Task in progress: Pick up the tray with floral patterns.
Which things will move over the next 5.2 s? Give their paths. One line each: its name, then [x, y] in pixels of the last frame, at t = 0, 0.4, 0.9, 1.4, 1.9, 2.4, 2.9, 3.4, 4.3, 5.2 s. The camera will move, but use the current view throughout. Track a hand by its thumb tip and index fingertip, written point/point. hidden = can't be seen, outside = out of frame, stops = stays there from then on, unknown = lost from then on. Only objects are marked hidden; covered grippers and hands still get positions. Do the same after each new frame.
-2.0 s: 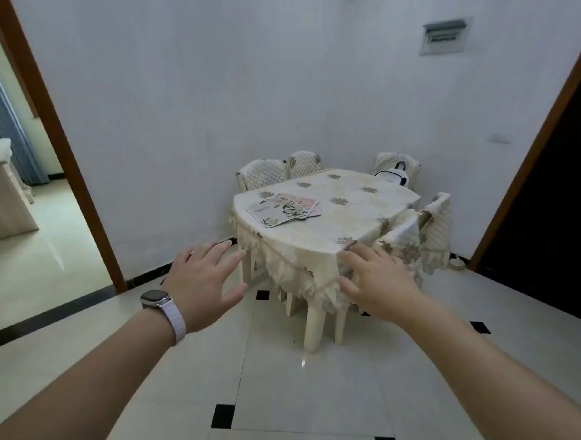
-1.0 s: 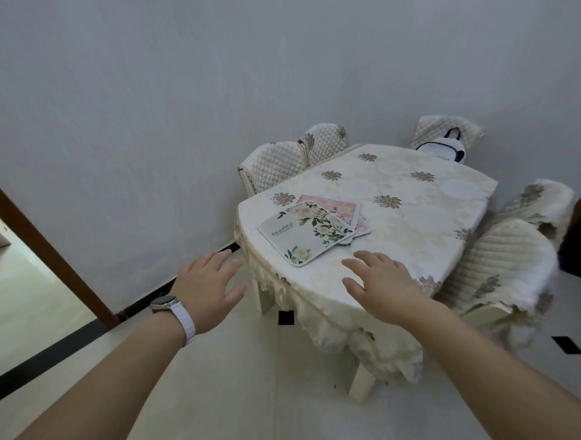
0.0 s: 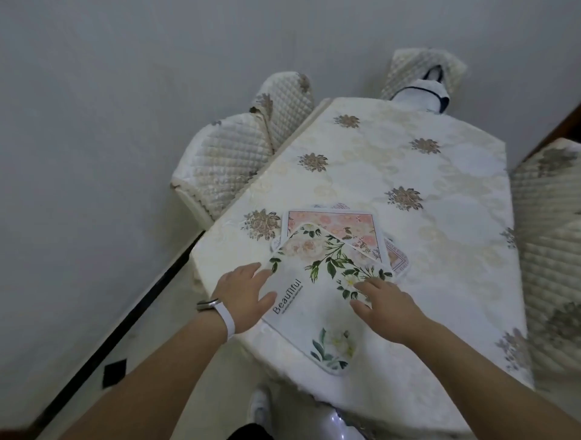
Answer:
white floral tray mat with 'Beautiful' lettering: [320, 296] [320, 296] [318, 291] [320, 286] [366, 304] [497, 382] outside outside outside outside
left hand: [275, 292]/[270, 269] [278, 270]/[276, 257] [276, 265]/[274, 250] [276, 261]/[278, 257] [320, 263]/[322, 260] [431, 318]/[434, 309] outside outside outside outside
right hand: [352, 298]/[354, 283] [360, 294]/[367, 294] [365, 307]/[376, 304] [372, 315]/[368, 309] [428, 347]/[427, 339] outside outside outside outside outside

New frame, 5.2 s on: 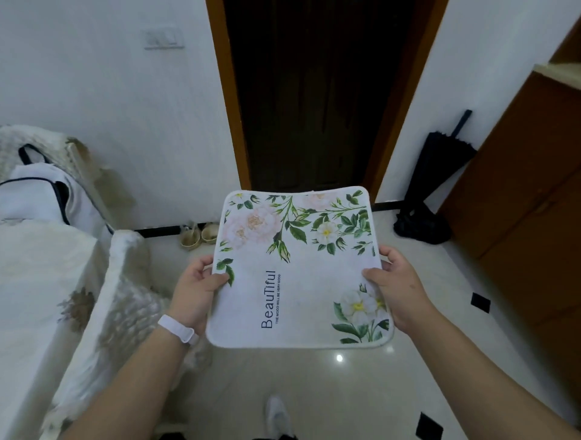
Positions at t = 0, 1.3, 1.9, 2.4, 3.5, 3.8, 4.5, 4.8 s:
white floral tray mat with 'Beautiful' lettering: [298, 268] [201, 124] [114, 116] [46, 126] outside outside outside outside
left hand: [228, 277]/[226, 262] [163, 143]/[156, 135] [83, 140]/[73, 135] [20, 159]/[7, 156] outside outside outside outside
right hand: [365, 272]/[365, 251] [234, 117]/[228, 108] [148, 104]/[140, 95] [77, 113]/[65, 104] outside outside outside outside

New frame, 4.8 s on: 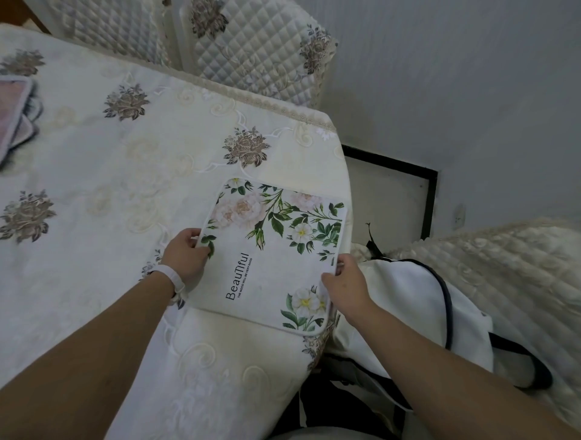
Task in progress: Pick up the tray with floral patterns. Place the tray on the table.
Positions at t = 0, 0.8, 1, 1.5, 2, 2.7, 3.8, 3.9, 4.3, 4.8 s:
left hand: [207, 248]/[208, 237] [234, 314]/[214, 273] [228, 313]/[208, 276] [219, 310]/[208, 271] [216, 312]/[203, 274] [140, 387]/[120, 351] unknown
right hand: [327, 276]/[329, 264] [317, 294]/[325, 265] [318, 313]/[326, 272] [318, 319]/[323, 273] [316, 316]/[321, 273] [209, 315]/[206, 286] unknown

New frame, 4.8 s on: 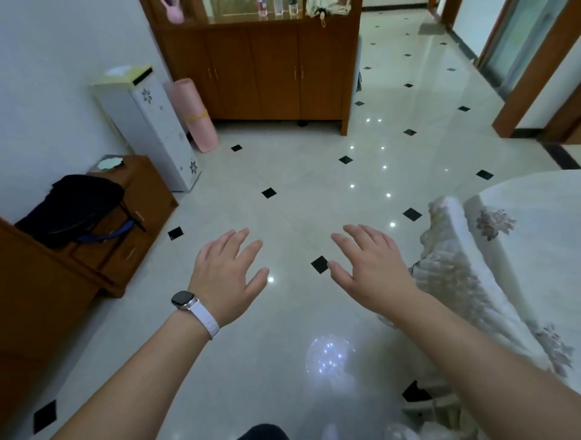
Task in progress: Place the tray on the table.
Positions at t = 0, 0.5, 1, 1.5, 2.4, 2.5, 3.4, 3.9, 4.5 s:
left hand: [261, 270]/[256, 249] [276, 176]/[277, 166] [312, 126]/[315, 120] [374, 89]/[375, 84] [479, 56]/[485, 57] [490, 54]/[498, 53] outside outside outside
right hand: [335, 262]/[340, 242] [321, 177]/[330, 169] [342, 130]/[355, 128] [403, 94]/[412, 95] [503, 61]/[519, 65] [516, 60]/[532, 63] outside outside outside

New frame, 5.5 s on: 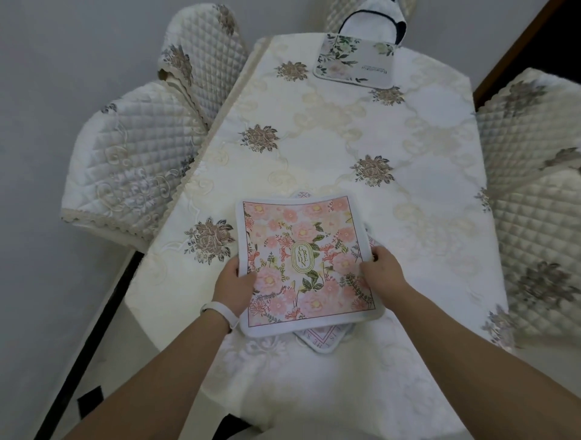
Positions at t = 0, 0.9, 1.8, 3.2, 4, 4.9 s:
pink floral tray mat: [304, 260] [505, 318] outside outside outside outside
left hand: [253, 271]/[253, 261] [446, 314]/[452, 302] outside outside outside outside
right hand: [367, 267]/[361, 256] outside outside outside outside outside

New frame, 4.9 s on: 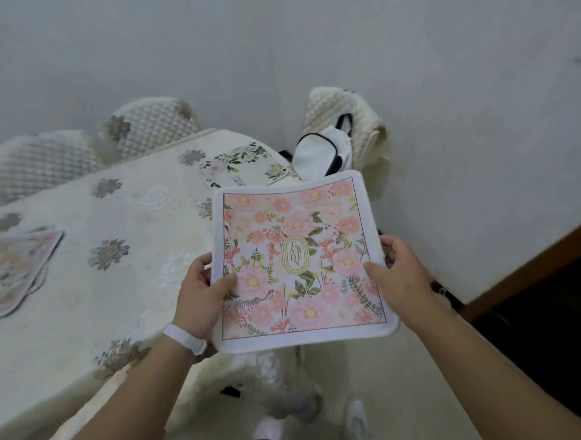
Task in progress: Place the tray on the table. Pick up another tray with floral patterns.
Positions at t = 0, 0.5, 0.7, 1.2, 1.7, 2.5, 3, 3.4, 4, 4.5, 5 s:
pink floral tray mat: [297, 259] [237, 245] [214, 247] [210, 239] [214, 243] [216, 246] [215, 245] [215, 245] [213, 244] stops
left hand: [233, 273]/[222, 256] [181, 280]/[163, 267] [161, 285]/[144, 274] [169, 261]/[159, 255] [180, 263]/[169, 259] [201, 291]/[180, 283] [204, 303]/[186, 295] [203, 303]/[185, 294] [195, 303]/[182, 288] [155, 286]/[148, 281] [120, 371]/[100, 367]
right hand: [366, 264]/[371, 243] [297, 228]/[296, 212] [270, 225]/[267, 210] [256, 223]/[254, 214] [255, 228]/[253, 221] [262, 257]/[262, 239] [264, 267]/[263, 244] [267, 268]/[262, 243] [265, 260]/[262, 244] [211, 244]/[208, 234] [175, 285]/[172, 282]

